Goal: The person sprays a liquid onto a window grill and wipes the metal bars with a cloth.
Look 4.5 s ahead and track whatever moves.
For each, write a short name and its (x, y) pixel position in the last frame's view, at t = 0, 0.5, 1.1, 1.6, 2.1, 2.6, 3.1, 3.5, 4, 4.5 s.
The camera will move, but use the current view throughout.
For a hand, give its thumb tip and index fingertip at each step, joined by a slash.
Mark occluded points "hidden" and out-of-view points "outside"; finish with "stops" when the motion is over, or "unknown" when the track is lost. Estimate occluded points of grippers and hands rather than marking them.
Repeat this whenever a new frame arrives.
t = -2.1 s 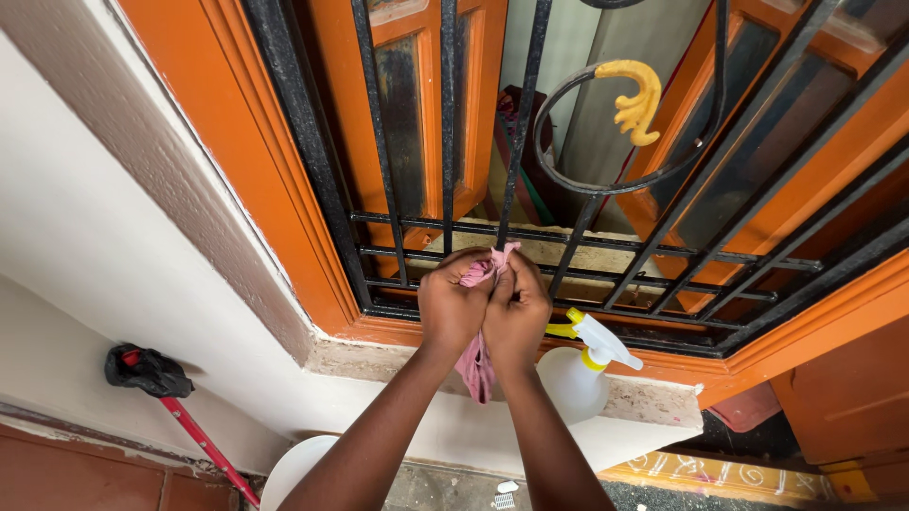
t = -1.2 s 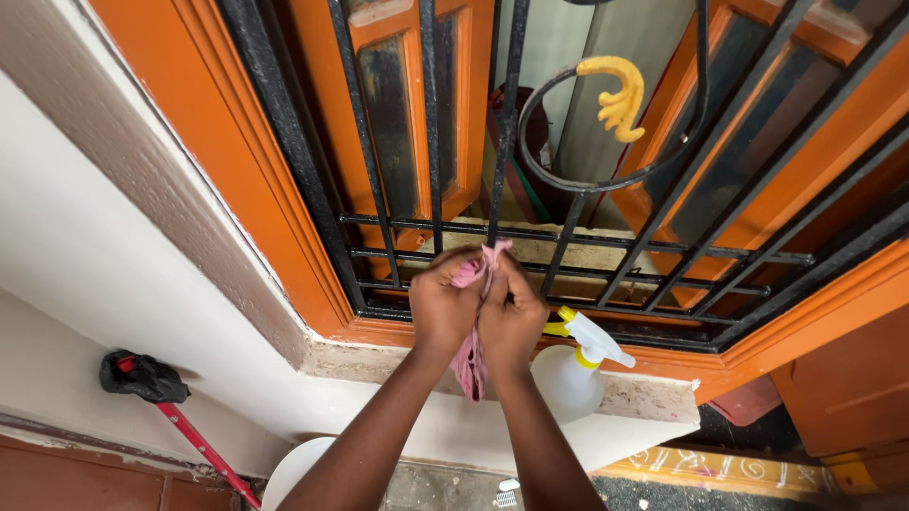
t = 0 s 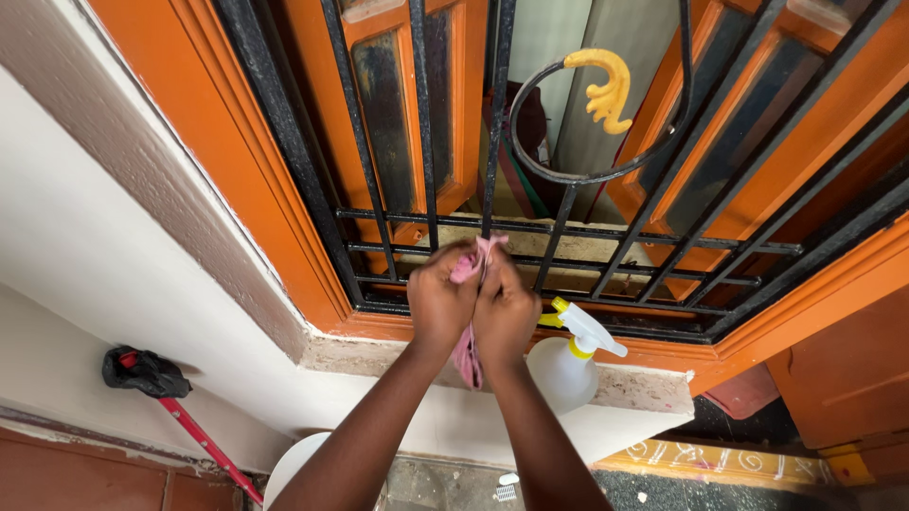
pink cloth: (469, 267) (485, 274) (554, 265) (556, 264) (552, 258) (557, 266) (556, 258) (556, 265) (547, 270) (543, 262)
white spray bottle with yellow nozzle: (571, 362) (571, 362) (571, 362) (574, 356) (635, 355) (644, 365) (659, 362) stops
left hand: (477, 262)/(476, 247) (489, 273)/(485, 246) (564, 262)/(541, 241) (561, 262)/(547, 242) (557, 255)/(545, 241) (557, 264)/(548, 249) (551, 254)/(545, 240) (545, 268)/(544, 248) (546, 274)/(548, 247) (553, 256)/(549, 235)
right hand: (493, 273)/(495, 255) (510, 287)/(519, 265) (593, 330)/(612, 305) (568, 328)/(565, 328) (637, 320)/(636, 321) (646, 331)/(649, 335) (643, 415)/(722, 420) (586, 334)/(590, 314) (564, 261)/(567, 242) (567, 254)/(567, 238)

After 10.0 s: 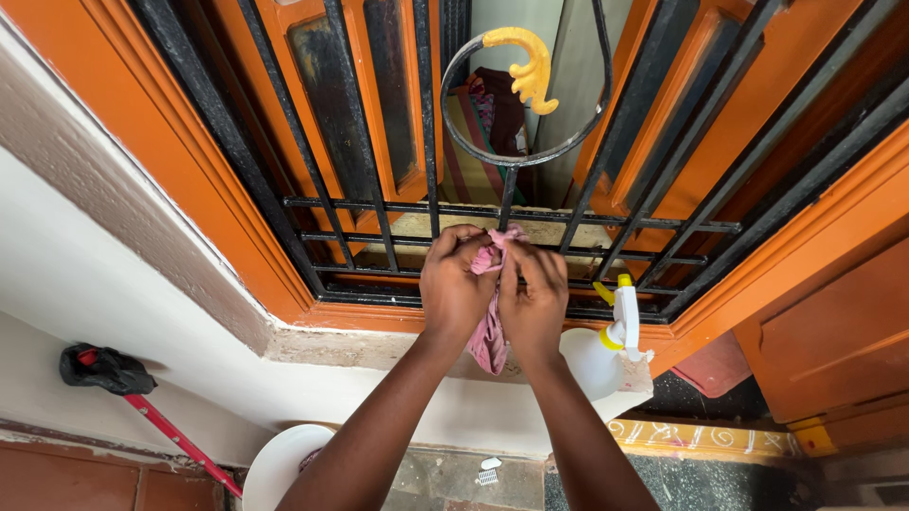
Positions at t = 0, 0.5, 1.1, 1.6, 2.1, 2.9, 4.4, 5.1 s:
pink cloth: (489, 261) (487, 253) (482, 248) (486, 258) (484, 241) (486, 248) (549, 250) (555, 248)
left hand: (498, 258)/(492, 237) (493, 252)/(488, 231) (490, 247)/(480, 226) (487, 259)/(485, 236) (487, 241)/(479, 223) (480, 255)/(481, 229) (558, 254)/(550, 228) (558, 247)/(556, 230)
right hand: (507, 256)/(506, 240) (507, 254)/(508, 235) (508, 246)/(509, 228) (503, 257)/(501, 245) (504, 243)/(507, 225) (510, 252)/(512, 238) (558, 261)/(575, 238) (569, 253)/(582, 233)

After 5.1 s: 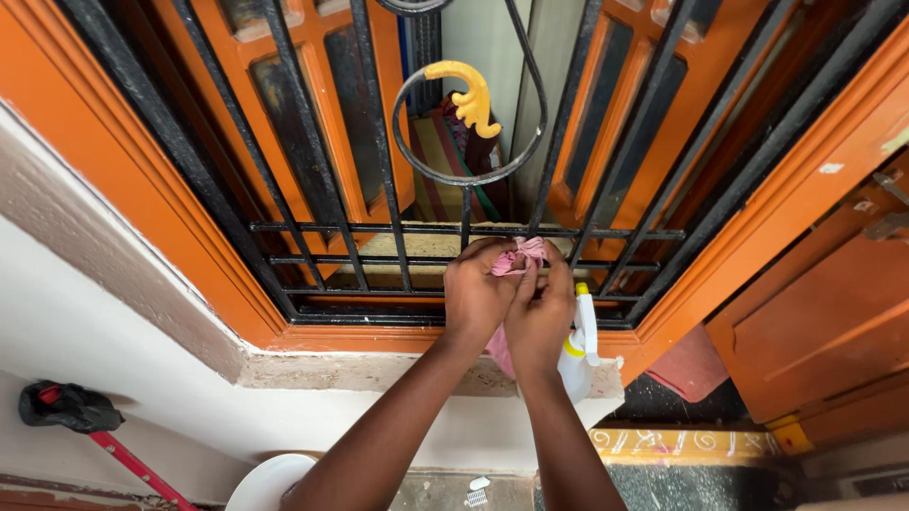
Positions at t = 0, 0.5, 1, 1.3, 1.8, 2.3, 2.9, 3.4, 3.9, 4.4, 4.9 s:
left hand: (520, 259)/(517, 243) (517, 272)/(518, 248) (516, 268)/(516, 249) (512, 271)/(518, 244) (515, 278)/(515, 257) (513, 276)/(517, 248) (519, 260)/(522, 233) (514, 283)/(517, 260) (520, 266)/(519, 245) stops
right hand: (530, 264)/(542, 245) (531, 269)/(536, 254) (531, 268)/(538, 250) (528, 265)/(531, 249) (528, 278)/(532, 262) (525, 273)/(529, 253) (529, 260)/(534, 241) (523, 284)/(526, 261) (528, 271)/(531, 248) stops

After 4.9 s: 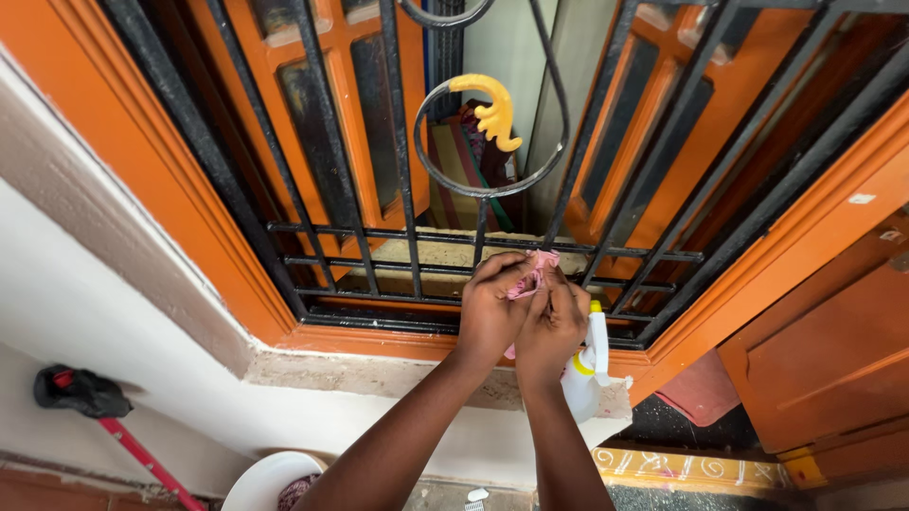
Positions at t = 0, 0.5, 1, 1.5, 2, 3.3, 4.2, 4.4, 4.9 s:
pink cloth: (530, 278) (525, 277) (531, 281) (528, 281) (530, 286) (534, 313) (607, 294) stops
white spray bottle with yellow nozzle: (582, 376) (582, 376) (582, 376) (582, 376) (582, 376) (582, 376) (616, 375) stops
left hand: (533, 286)/(534, 257) (530, 276)/(528, 251) (534, 291)/(537, 263) (536, 280)/(538, 257) (531, 291)/(541, 268) (527, 307)/(525, 272) (603, 284)/(599, 261) (613, 276)/(597, 265) (605, 276)/(592, 265)
right hand: (542, 287)/(549, 266) (542, 279)/(550, 263) (539, 287)/(545, 272) (544, 283)/(550, 263) (540, 292)/(547, 269) (559, 373)/(638, 358) (614, 335)/(632, 323) stops

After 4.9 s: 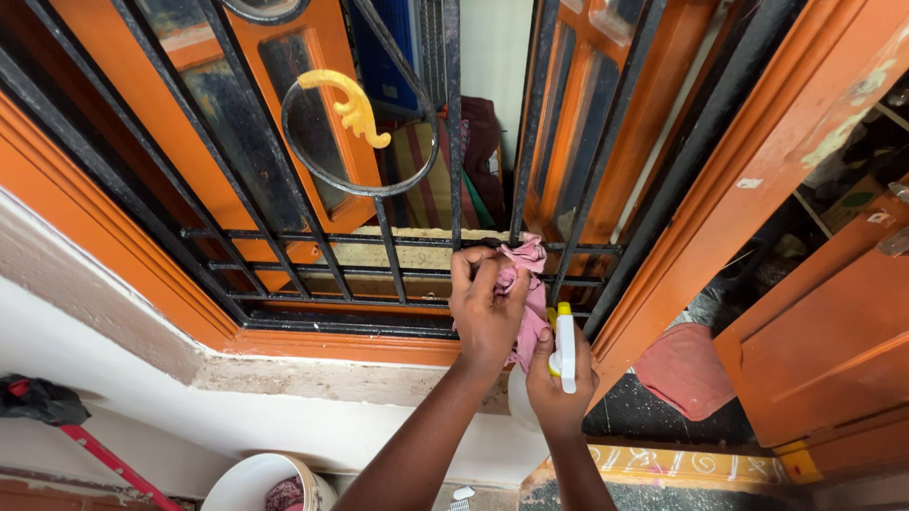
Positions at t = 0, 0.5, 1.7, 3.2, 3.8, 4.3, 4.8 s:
left hand: (523, 270)/(508, 259) (523, 286)/(512, 280) (524, 294)/(509, 285) (525, 274)/(512, 272) (520, 271)/(507, 269) (521, 289)/(510, 280) (525, 266)/(514, 263)

